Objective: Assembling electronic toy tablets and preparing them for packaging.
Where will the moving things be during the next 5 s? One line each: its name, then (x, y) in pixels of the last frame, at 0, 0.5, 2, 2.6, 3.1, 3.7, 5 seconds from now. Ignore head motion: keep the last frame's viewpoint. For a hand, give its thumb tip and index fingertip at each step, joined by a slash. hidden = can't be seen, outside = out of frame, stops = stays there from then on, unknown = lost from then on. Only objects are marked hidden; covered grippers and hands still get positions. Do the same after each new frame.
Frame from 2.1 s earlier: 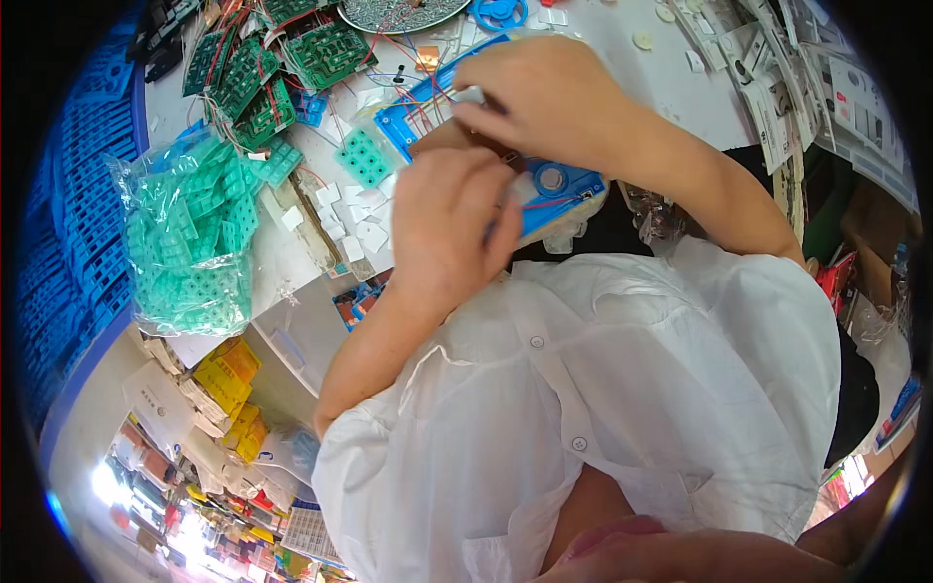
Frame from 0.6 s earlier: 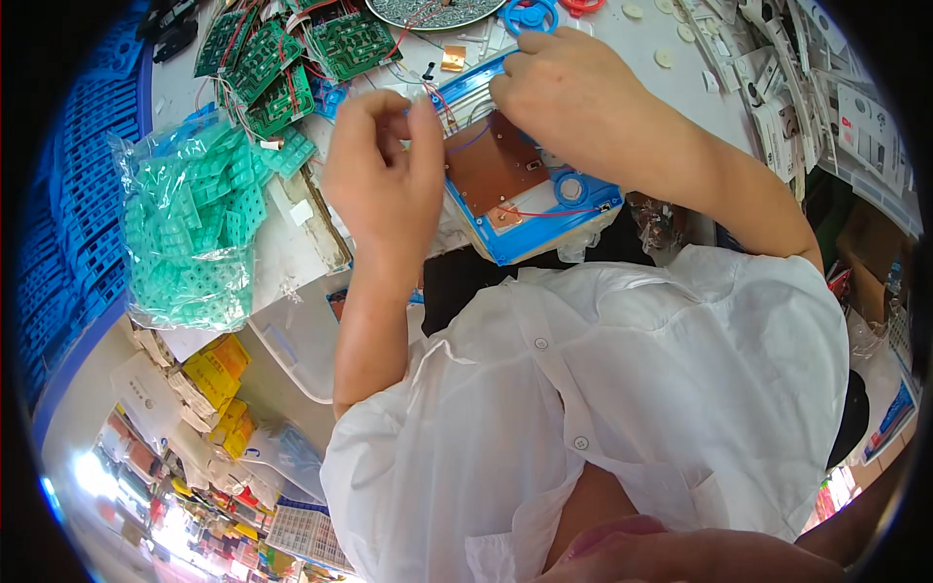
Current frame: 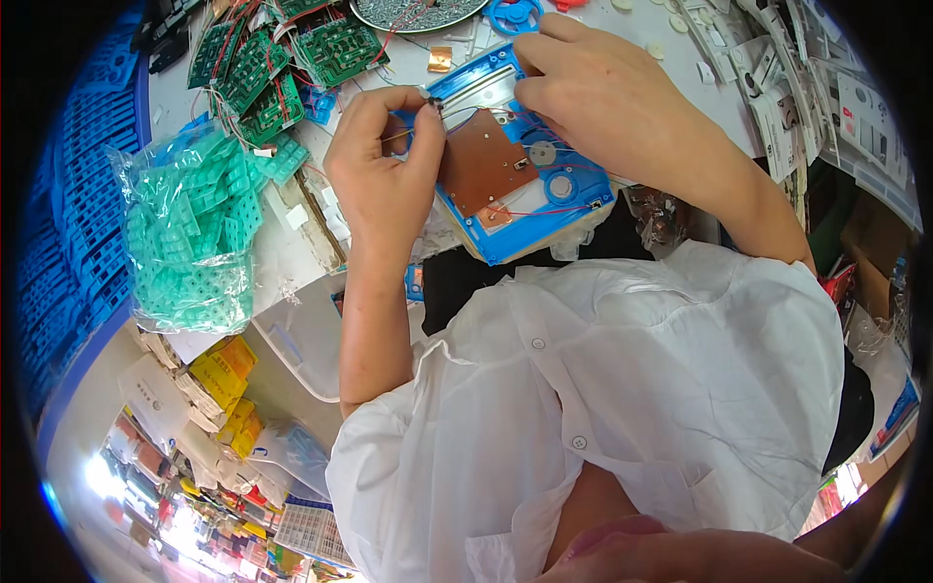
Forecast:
left hand: (425, 111)/(417, 103) (439, 107)/(427, 75) (482, 148)/(485, 137) (481, 152)/(482, 138) (428, 103)/(420, 98) (474, 127)/(464, 98) (470, 120)/(459, 120)
right hand: (540, 100)/(545, 96) (544, 127)/(547, 116) (533, 124)/(530, 107) (431, 81)/(394, 67) (448, 87)/(455, 66) (515, 107)/(505, 97) (512, 115)/(512, 106)

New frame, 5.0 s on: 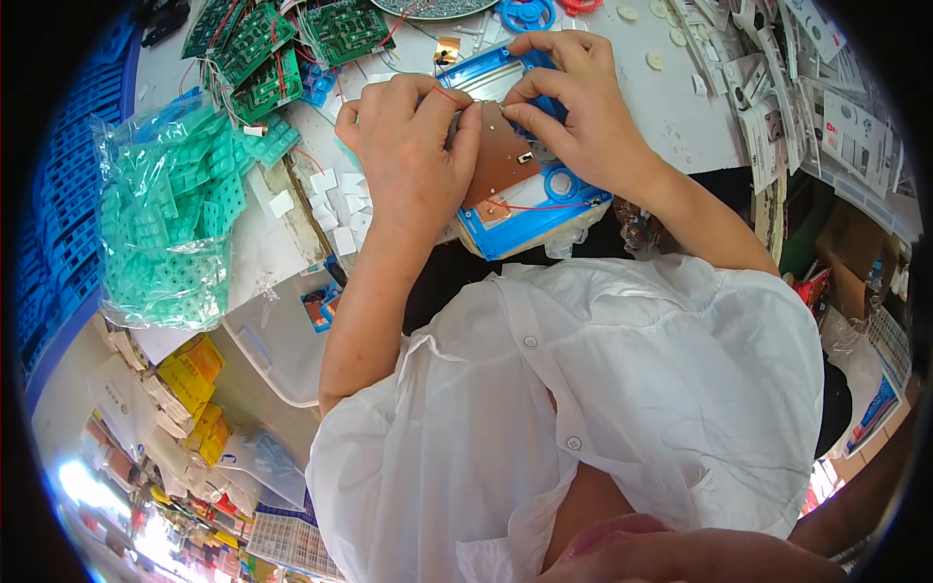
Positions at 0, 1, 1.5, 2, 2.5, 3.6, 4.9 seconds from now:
left hand: (474, 112)/(464, 111) (440, 83)/(426, 68) (461, 88)/(450, 81) (469, 107)/(463, 99) (475, 112)/(469, 105) (463, 103)/(455, 100) (426, 132)/(416, 125)
right hand: (516, 111)/(517, 102) (456, 74)/(442, 57) (484, 91)/(456, 63) (524, 129)/(480, 81) (528, 144)/(470, 90) (513, 131)/(459, 75) (533, 25)/outside

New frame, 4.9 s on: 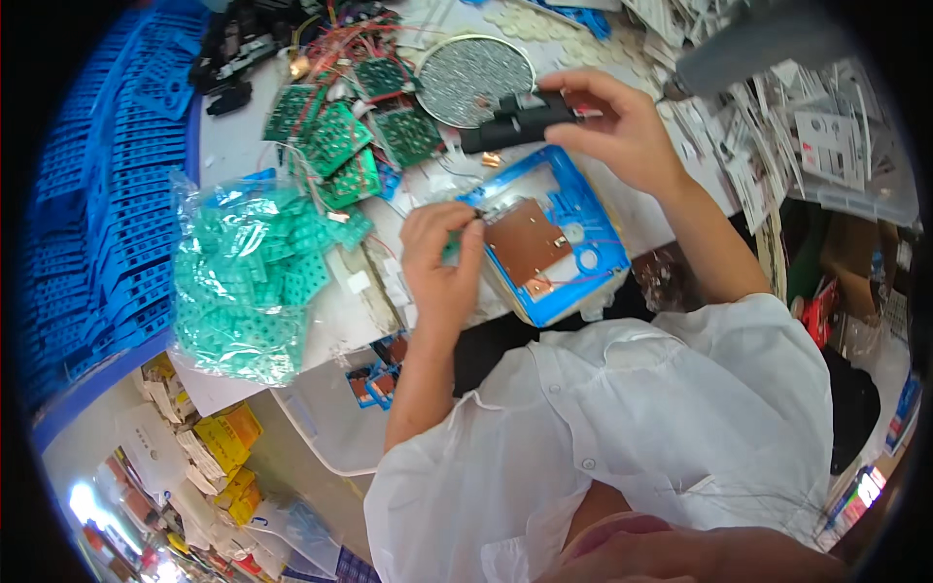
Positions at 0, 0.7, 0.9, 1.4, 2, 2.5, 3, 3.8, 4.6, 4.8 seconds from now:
long black plastic slot piece: (518, 122) (548, 258) (549, 235) (542, 232) (547, 241) (548, 244) (542, 249) (535, 252) (535, 237) (535, 237)
gray electric screwdriver: (758, 48) (758, 48) (758, 48) (758, 48) (758, 48) (758, 48) (758, 48) (758, 48) (746, 99) (740, 119)
left hand: (477, 227)/(470, 222) (498, 234)/(496, 227) (495, 241)/(493, 234) (499, 227)/(494, 221) (509, 231)/(495, 230) (505, 229)/(495, 229) (508, 228)/(496, 229) (510, 219)/(502, 217) (469, 72)/(451, 82) (512, 117)/(492, 121)
right hand: (552, 135)/(540, 91) (578, 246)/(539, 222) (576, 226)/(555, 195) (560, 234)/(538, 200) (567, 242)/(531, 209) (570, 249)/(532, 221) (567, 244)/(542, 233) (569, 253)/(528, 221) unknown

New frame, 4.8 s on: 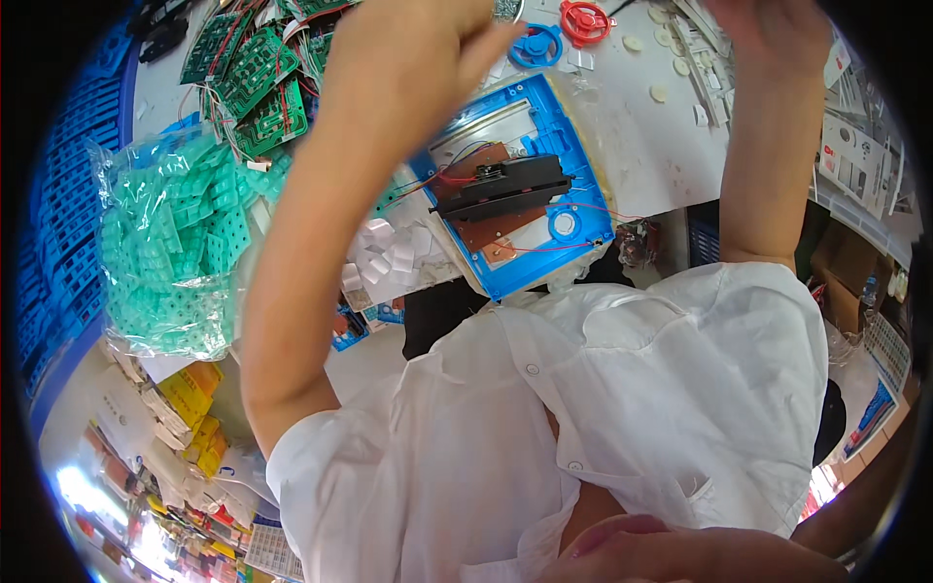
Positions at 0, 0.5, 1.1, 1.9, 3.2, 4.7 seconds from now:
long black plastic slot piece: (503, 188) (518, 183) (502, 196) (514, 201) (518, 194) (523, 200)
gray electric screwdriver: (752, 56) (759, 193) (699, 166) (666, 206) (741, 129) (681, 40)
left hand: (487, 40)/(459, 43) (495, 198)/(492, 186) (489, 223)/(460, 181) (498, 238)/(475, 193) (487, 175)/(465, 162) (479, 160)/(464, 154)

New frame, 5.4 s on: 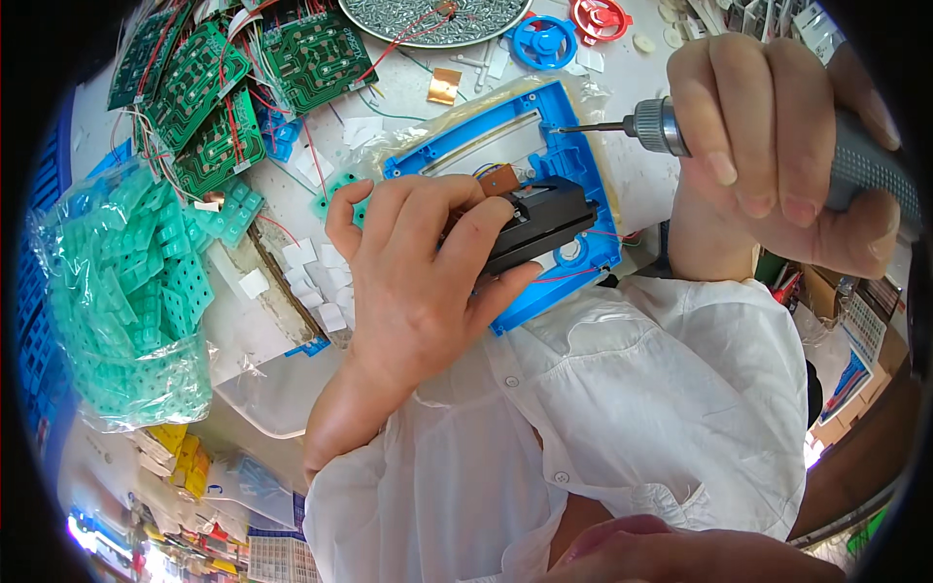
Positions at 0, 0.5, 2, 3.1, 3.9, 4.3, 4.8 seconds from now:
long black plastic slot piece: (532, 226) (535, 227) (527, 228) (527, 233) (507, 237) (507, 245) (497, 247)
gray electric screwdriver: (824, 153) (818, 159) (793, 231) hidden (852, 147) stops
left hand: (516, 271)/(501, 215) (514, 268)/(507, 216) (514, 259)/(500, 213) (465, 218)/(468, 208) (450, 214)/(458, 204) (455, 217)/(461, 208) (467, 215)/(444, 207)

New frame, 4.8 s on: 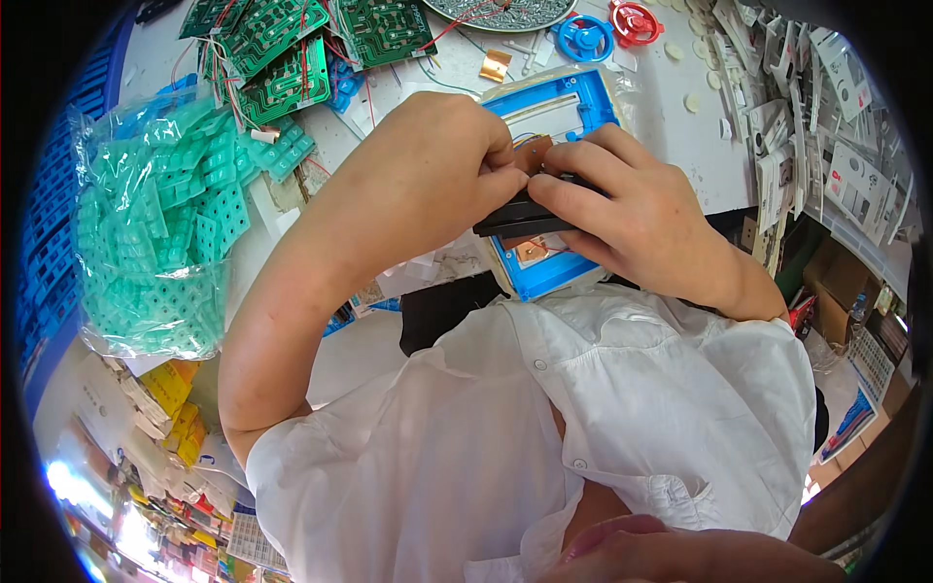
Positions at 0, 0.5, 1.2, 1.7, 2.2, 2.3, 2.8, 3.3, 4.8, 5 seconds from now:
long black plastic slot piece: (531, 211) (519, 219) (526, 216) (539, 207) (540, 204) (539, 204) (539, 209) (542, 207) (517, 132) (546, 125)
gray electric screwdriver: (852, 134) (852, 134) (852, 134) (827, 80) (795, 32) (792, 95) (790, 202) (796, 247) hidden hidden
left hand: (506, 178)/(485, 170) (496, 180)/(484, 170) (501, 238)/(503, 192) (499, 237)/(508, 190) (502, 230)/(509, 187) (502, 233)/(508, 189) (510, 232)/(515, 188) (517, 239)/(521, 193) (480, 175)/(441, 127) (492, 195)/(470, 157)
right hand: (568, 224)/(532, 184) (558, 229)/(525, 193) (564, 226)/(544, 191) (694, 213)/(735, 144) unknown

